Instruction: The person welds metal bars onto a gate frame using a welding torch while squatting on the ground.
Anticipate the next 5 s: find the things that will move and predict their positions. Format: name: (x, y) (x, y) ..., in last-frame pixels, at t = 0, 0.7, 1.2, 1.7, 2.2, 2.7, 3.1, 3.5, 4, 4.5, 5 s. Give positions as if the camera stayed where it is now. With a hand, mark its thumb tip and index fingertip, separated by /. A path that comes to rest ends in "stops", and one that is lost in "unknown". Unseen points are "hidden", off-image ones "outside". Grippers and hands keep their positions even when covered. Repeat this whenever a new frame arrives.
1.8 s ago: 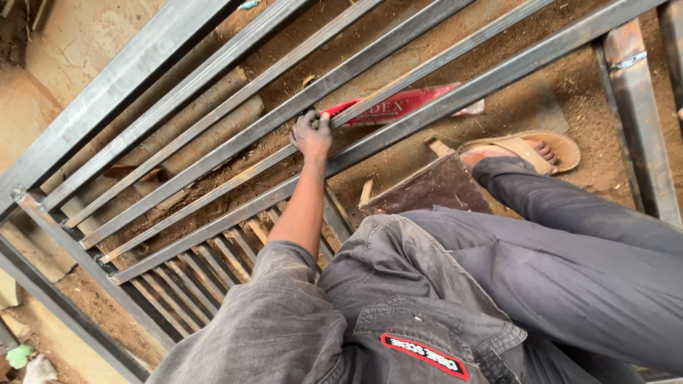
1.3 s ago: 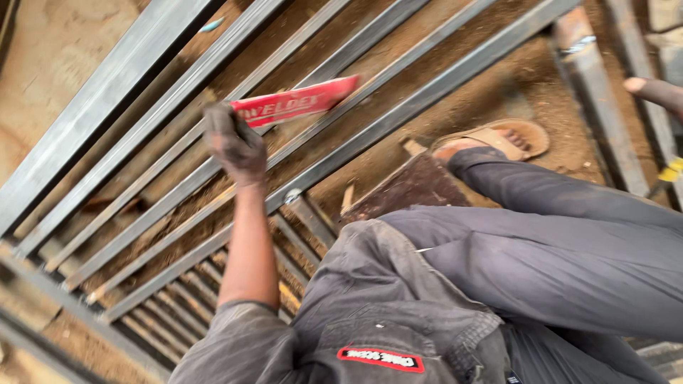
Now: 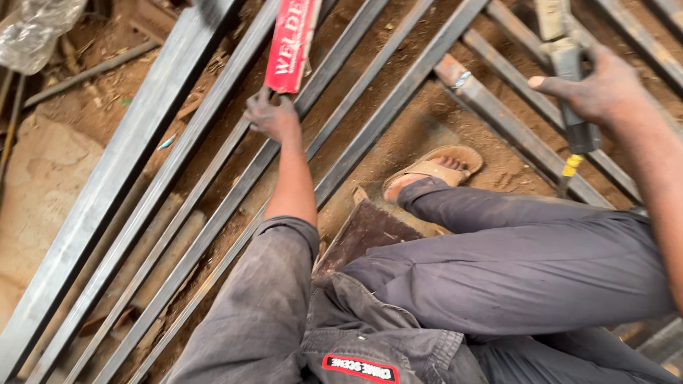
black welding electrode holder with cable: (568, 75) (567, 68) (557, 71) (557, 69) (570, 64) (582, 78) (593, 69) (591, 73) (599, 76) (653, 62) (659, 73)
thin welding rod: hidden hidden hidden (278, 71) (243, 138) (295, 161) (335, 151) (334, 168) (336, 178) (484, 29) (531, 23)
left hand: (284, 97)/(268, 87) (277, 58)/(261, 56) (287, 65)/(272, 57) (275, 80)/(266, 73) (211, 192)/(205, 190) (232, 164)/(220, 171) (322, 146)/(314, 159) (349, 153)/(336, 162) (352, 171)/(348, 167) (492, 32)/(483, 33) (559, 19)/(552, 19)
right hand: (536, 89)/(586, 54) (535, 86)/(579, 62) (524, 89)/(570, 65) (525, 90)/(568, 63) (545, 82)/(571, 42) (557, 80)/(591, 45) (564, 75)/(603, 48) (563, 78)/(596, 45) (582, 78)/(607, 52) (679, 76)/(645, 54) (682, 86)/(650, 61)

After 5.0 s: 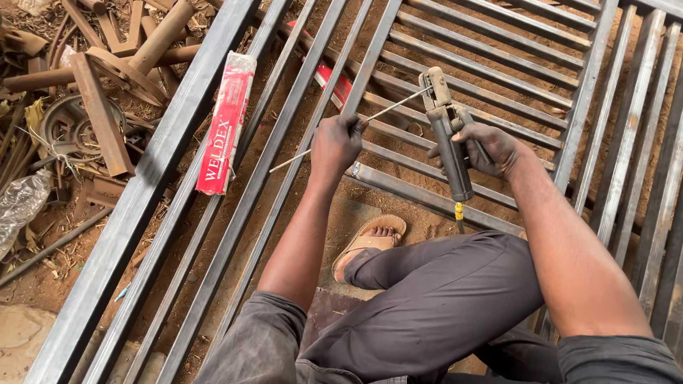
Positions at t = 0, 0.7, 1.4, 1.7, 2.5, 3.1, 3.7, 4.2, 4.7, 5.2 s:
black welding electrode holder with cable: (446, 133) (450, 110) (644, 151) outside (611, 204) (515, 211) (520, 216) (569, 232) (520, 224) (520, 227)
thin welding rod: (350, 128) (333, 85) (440, 47) (482, 71) (608, 142) (547, 164) (555, 171) (583, 169) (553, 169) (550, 177)
left hand: (364, 122)/(362, 123) (356, 80)/(354, 80) (492, 80)/(486, 81) (544, 115)/(530, 117) (588, 257)/(590, 247) (503, 228)/(511, 247) (508, 230)/(513, 253) (533, 238)/(527, 237) (506, 250)/(508, 250) (503, 252)/(505, 258)
right hand: (459, 137)/(441, 128) (444, 133)/(453, 111) (649, 115)/(636, 123) (652, 249)/outside (576, 235)/(628, 198) (512, 229)/(528, 220) (515, 230)/(535, 222) (531, 227)/(556, 231) (504, 237)/(530, 229) (502, 239)/(533, 231)

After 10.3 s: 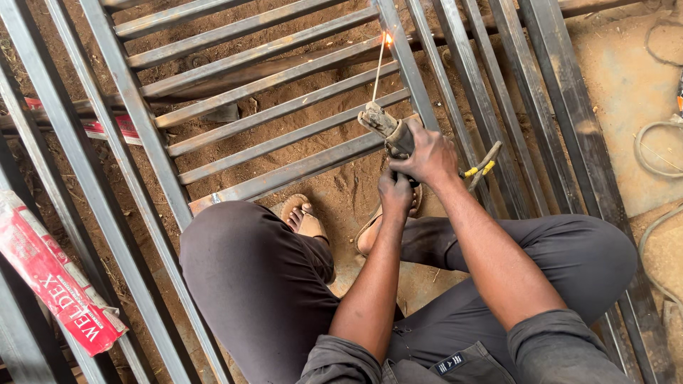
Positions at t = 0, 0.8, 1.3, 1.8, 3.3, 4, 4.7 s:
black welding electrode holder with cable: (395, 134) (395, 145) (407, 157) (409, 154) (411, 155) (412, 155) (405, 174)
thin welding rod: (379, 68) (373, 73) (393, 96) (393, 100) (394, 102) (393, 103) (382, 111)
left hand: (401, 167)/(407, 168) (405, 180)/(407, 173) (414, 191)/(418, 186) (414, 189)/(419, 188) (417, 184)/(423, 187) (418, 184)/(424, 187) (418, 205)/(417, 201)
right hand: (392, 161)/(407, 135) (394, 170)/(408, 139) (404, 188)/(421, 153) (405, 186)/(422, 153) (407, 188)/(426, 159) (408, 188)/(426, 155) (404, 206)/(419, 161)

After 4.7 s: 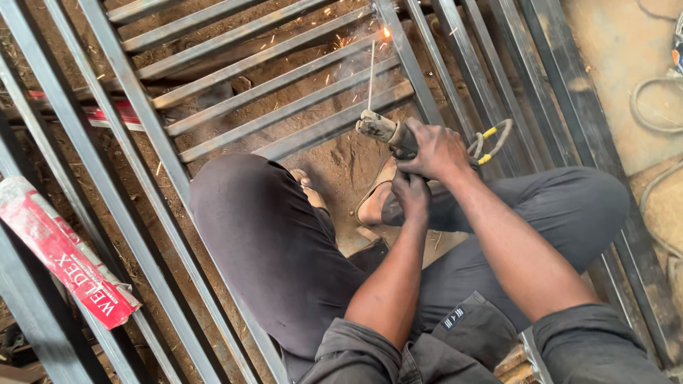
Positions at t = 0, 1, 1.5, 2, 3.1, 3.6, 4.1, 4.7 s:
black welding electrode holder with cable: (398, 137) (414, 139) (414, 139) (414, 138) (415, 136) (417, 136) (436, 109) (333, 76)
thin welding rod: (371, 75) (392, 88) (392, 88) (393, 89) (393, 89) (394, 88) (412, 52) hidden
left hand: (413, 167)/(412, 165) (423, 173)/(422, 173) (423, 172)/(423, 173) (422, 171)/(426, 173) (422, 171)/(427, 174) (422, 167)/(428, 170) (425, 152)/(423, 147) (314, 102)/(311, 94)
right hand: (398, 166)/(410, 120) (411, 172)/(427, 137) (412, 172)/(427, 136) (411, 172)/(428, 133) (412, 172)/(429, 135) (410, 171)/(429, 134) (412, 139)/(439, 103) (307, 75)/(327, 43)

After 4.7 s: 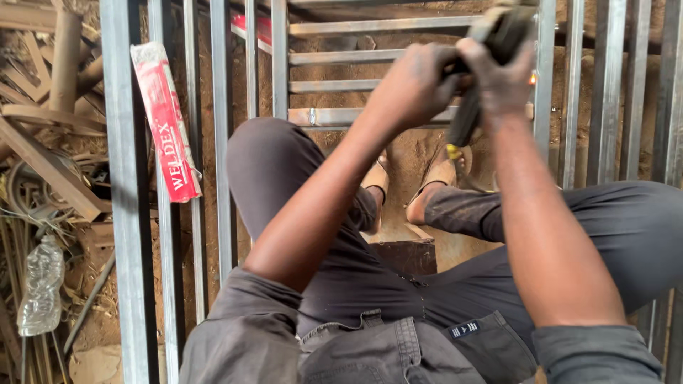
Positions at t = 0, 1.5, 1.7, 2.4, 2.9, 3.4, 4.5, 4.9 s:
black welding electrode holder with cable: (491, 59) (519, 48) (517, 46) (524, 53) (523, 55) (523, 52) (527, 53) (529, 49)
left hand: (463, 75)/(461, 67) (515, 75)/(513, 85) (519, 73)/(515, 84) (529, 83)/(520, 95) (528, 87)/(513, 100) (527, 84)/(517, 97) stops
right hand: (466, 48)/(497, 25) (497, 81)/(532, 44) (498, 81)/(533, 50) (504, 87)/(538, 51) (505, 87)/(540, 50) (504, 87)/(537, 51) (507, 87)/(542, 50) (509, 83)/(542, 50)

